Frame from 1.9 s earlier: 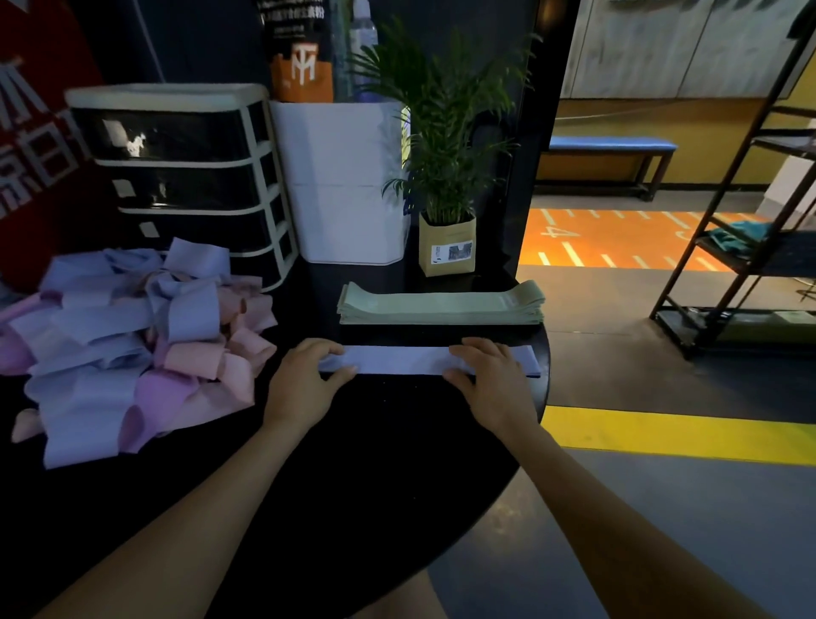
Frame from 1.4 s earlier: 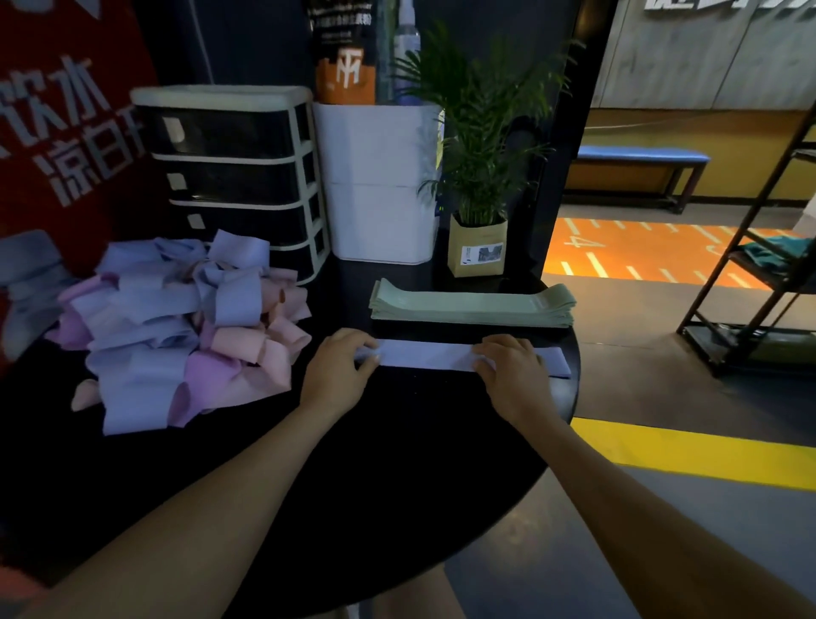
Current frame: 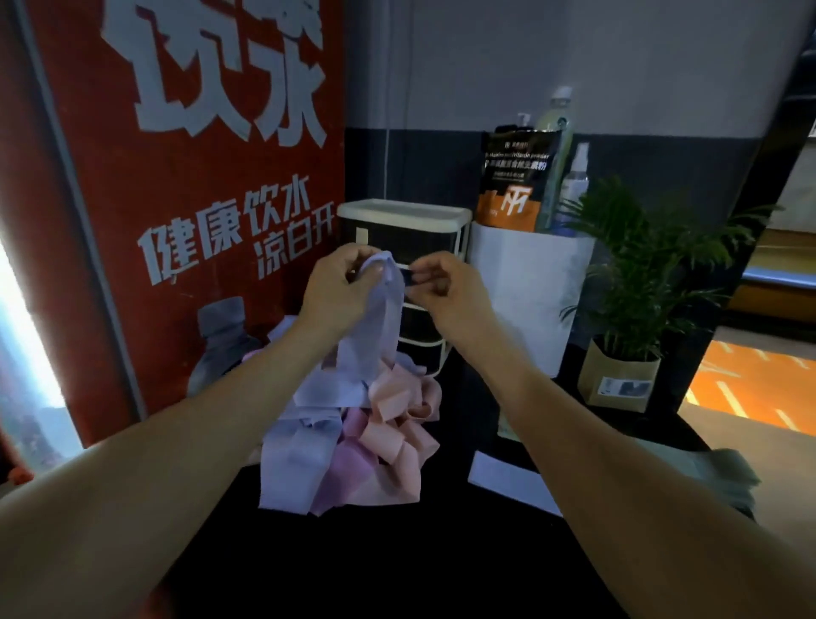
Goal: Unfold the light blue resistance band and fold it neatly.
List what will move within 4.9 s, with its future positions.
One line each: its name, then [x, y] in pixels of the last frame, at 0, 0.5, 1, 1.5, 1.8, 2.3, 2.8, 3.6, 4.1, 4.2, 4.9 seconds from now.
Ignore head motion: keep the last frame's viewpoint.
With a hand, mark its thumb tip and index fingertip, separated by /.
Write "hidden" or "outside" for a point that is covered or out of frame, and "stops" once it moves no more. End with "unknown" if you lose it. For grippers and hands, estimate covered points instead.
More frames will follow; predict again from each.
light blue resistance band: [374, 313] [380, 262] [435, 288] [451, 385] [474, 389] [490, 374] [499, 431] [503, 416] [596, 444] [588, 465] [599, 512]
left hand: [379, 262]/[388, 261] [350, 237]/[341, 254] [394, 271]/[411, 283] [444, 329]/[459, 335] [460, 369]/[470, 365] [381, 373]/[389, 372] [421, 411]/[418, 420] [523, 357]/[516, 357] [509, 493]/[513, 478] [495, 490]/[492, 483] [478, 451]/[477, 444]
right hand: [411, 289]/[410, 272] [428, 255]/[420, 258] [477, 269]/[468, 282] [479, 343]/[465, 352] [512, 335]/[506, 343] [595, 362]/[591, 375] [609, 404]/[606, 402] [540, 342]/[532, 344] [696, 392]/[688, 392] [721, 424]/[710, 424] [753, 545]/[746, 544]

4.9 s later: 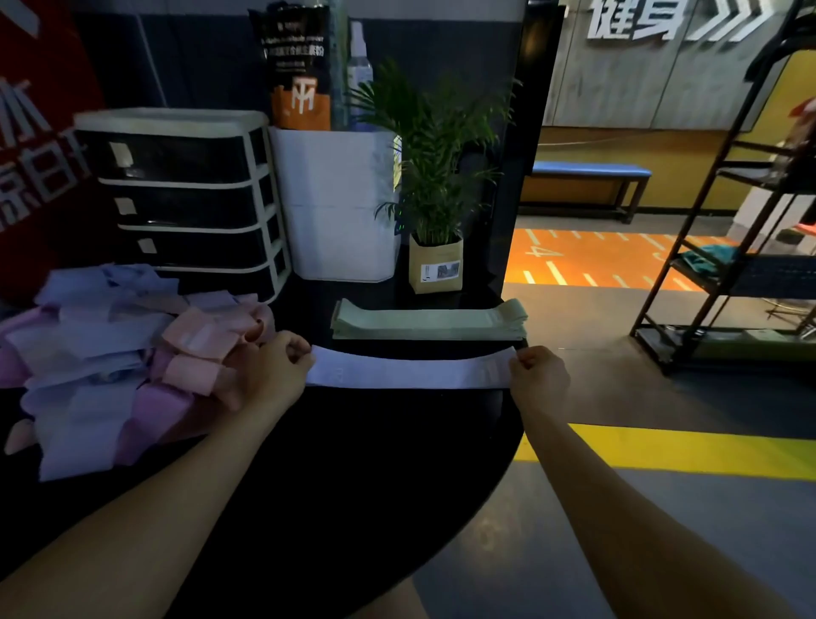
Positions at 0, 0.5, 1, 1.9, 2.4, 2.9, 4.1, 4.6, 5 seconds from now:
light blue resistance band: [411, 371] [399, 371] [393, 369] [350, 383] stops
light blue resistance band: [83, 421] [83, 421] [83, 421] [83, 421] [95, 418] [61, 338] [130, 299] [192, 290] [246, 319]
left hand: [307, 354]/[306, 349] [318, 375]/[309, 351] [319, 376]/[316, 353] [237, 374]/[255, 353] [117, 433]/[88, 400] [65, 315]/[77, 314] [151, 184]/[136, 171] [153, 271]/[157, 277] [197, 395]/[189, 387]
right hand: [519, 360]/[517, 361] [439, 372]/[441, 351] [427, 374]/[415, 364] [358, 383]/[337, 364] [165, 387]/[160, 374] [177, 372]/[173, 357] [160, 177]/[155, 188] [244, 205]/[226, 213] [295, 231]/[278, 239]

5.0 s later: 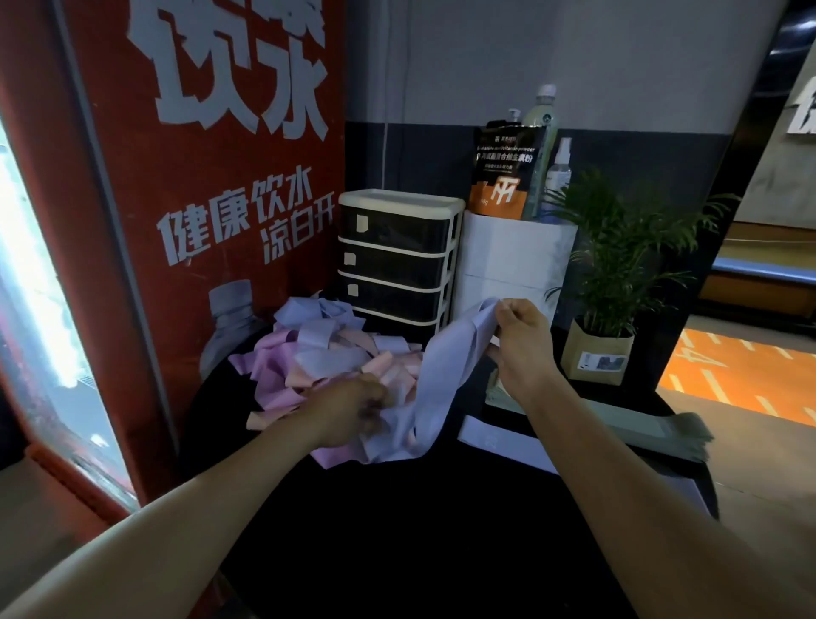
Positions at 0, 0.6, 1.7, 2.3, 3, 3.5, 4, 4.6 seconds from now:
light blue resistance band: [442, 373] [416, 348] [416, 401] [403, 371] [394, 365] [396, 352] [406, 294] [436, 329]
left hand: [389, 426]/[380, 417] [336, 285]/[342, 305] [415, 341]/[390, 324] [353, 308]/[350, 314] [304, 324]/[292, 318] [366, 372]/[368, 366] [287, 271]/[303, 272] [479, 283]/[462, 238]
right hand: [497, 308]/[482, 312] [492, 323]/[487, 326] [421, 336]/[411, 340] [410, 366]/[442, 358] [440, 335]/[444, 349] [415, 285]/[408, 287] [478, 236]/[470, 240] [474, 249]/[456, 244]

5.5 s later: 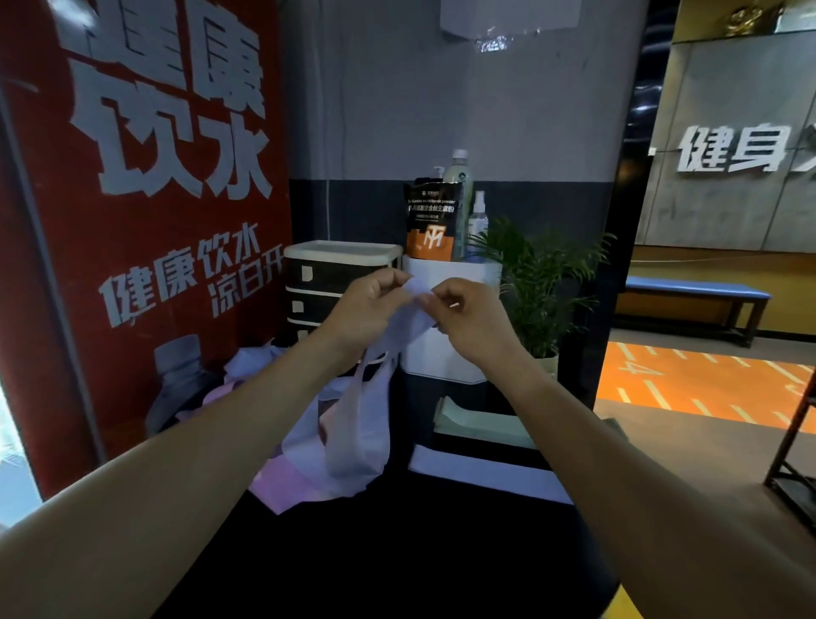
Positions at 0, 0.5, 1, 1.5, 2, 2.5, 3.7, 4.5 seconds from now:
light blue resistance band: [389, 351] [442, 355] [434, 390] [438, 404] [439, 412] [440, 426] [459, 430] [537, 432]
left hand: [413, 293]/[426, 291] [355, 382]/[358, 384] [340, 397]/[348, 403] [355, 393]/[367, 397] [351, 399]/[367, 400] [355, 403]/[363, 389] [454, 331]/[440, 317] [460, 421]/[432, 424]
right hand: [417, 291]/[425, 311] [496, 308]/[491, 325] [526, 353]/[517, 360] [542, 382]/[536, 383] [548, 393]/[543, 398] [538, 406]/[531, 404] [457, 315]/[450, 321] [624, 425]/[618, 427]

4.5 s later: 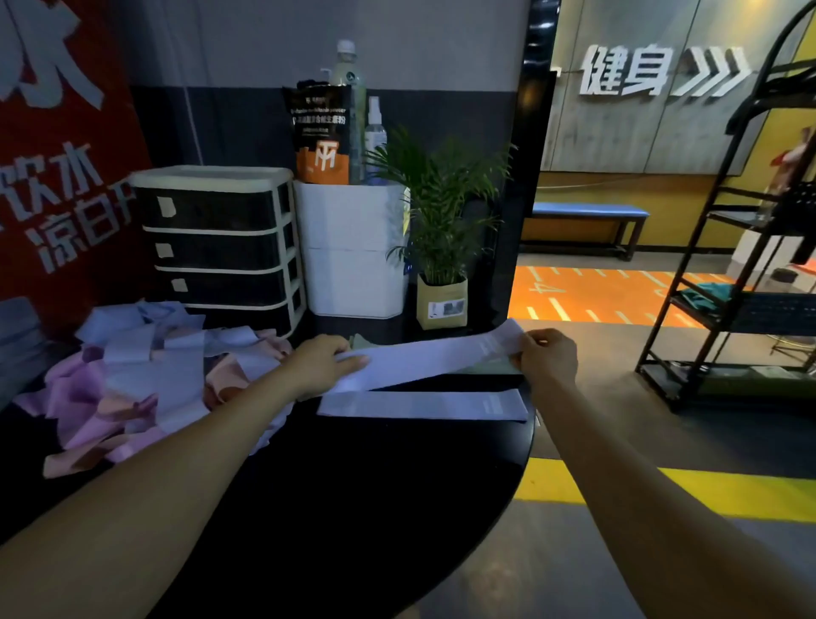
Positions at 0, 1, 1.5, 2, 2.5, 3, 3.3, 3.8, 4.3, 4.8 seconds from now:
light blue resistance band: [427, 359] [419, 406] [421, 408] [412, 406] [423, 400] stops
light blue resistance band: [182, 389] [182, 389] [182, 389] [182, 389] [197, 427] [162, 346] [149, 263] [236, 306] [269, 311] [257, 343]
left hand: [365, 356]/[335, 364] [368, 414]/[362, 365] [362, 414]/[363, 384] [340, 385]/[343, 365] [204, 402]/[202, 404] [165, 325]/[155, 337] [147, 251]/[110, 273] [201, 341]/[182, 365] [181, 349]/[180, 338] [145, 348]/[147, 339]
right hand: [524, 339]/[519, 341] [434, 400]/[445, 372] [426, 404]/[433, 382] [412, 397]/[415, 377] [226, 450]/[231, 419] [226, 334]/[229, 332] [246, 243]/[243, 245] [366, 226]/[354, 220] [394, 263]/[390, 265] [382, 296]/[374, 294]

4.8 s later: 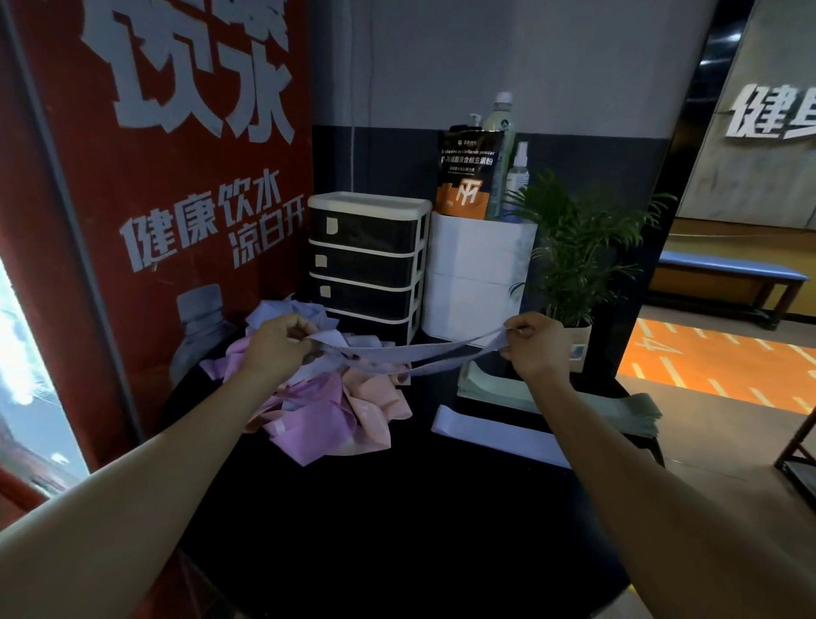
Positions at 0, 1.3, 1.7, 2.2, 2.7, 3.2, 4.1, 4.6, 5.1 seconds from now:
light blue resistance band: [411, 356] [458, 379] [478, 399] [534, 415] [534, 352] [525, 367] [523, 443] stops
left hand: [312, 342]/[315, 335] [355, 346]/[353, 351] [400, 354]/[403, 355] [496, 393]/[496, 373] [574, 277]/[571, 269] [474, 314]/[467, 305] [447, 415]/[441, 409] [445, 422]/[442, 407] [455, 435]/[449, 397]
right hand: [516, 331]/[506, 328] [575, 384]/[587, 405] [594, 380]/[595, 393] [579, 343]/[569, 349] [551, 355]/[560, 337] [627, 436]/[629, 450] [610, 440]/[613, 430] [523, 447]/[526, 423] [518, 444]/[523, 417]

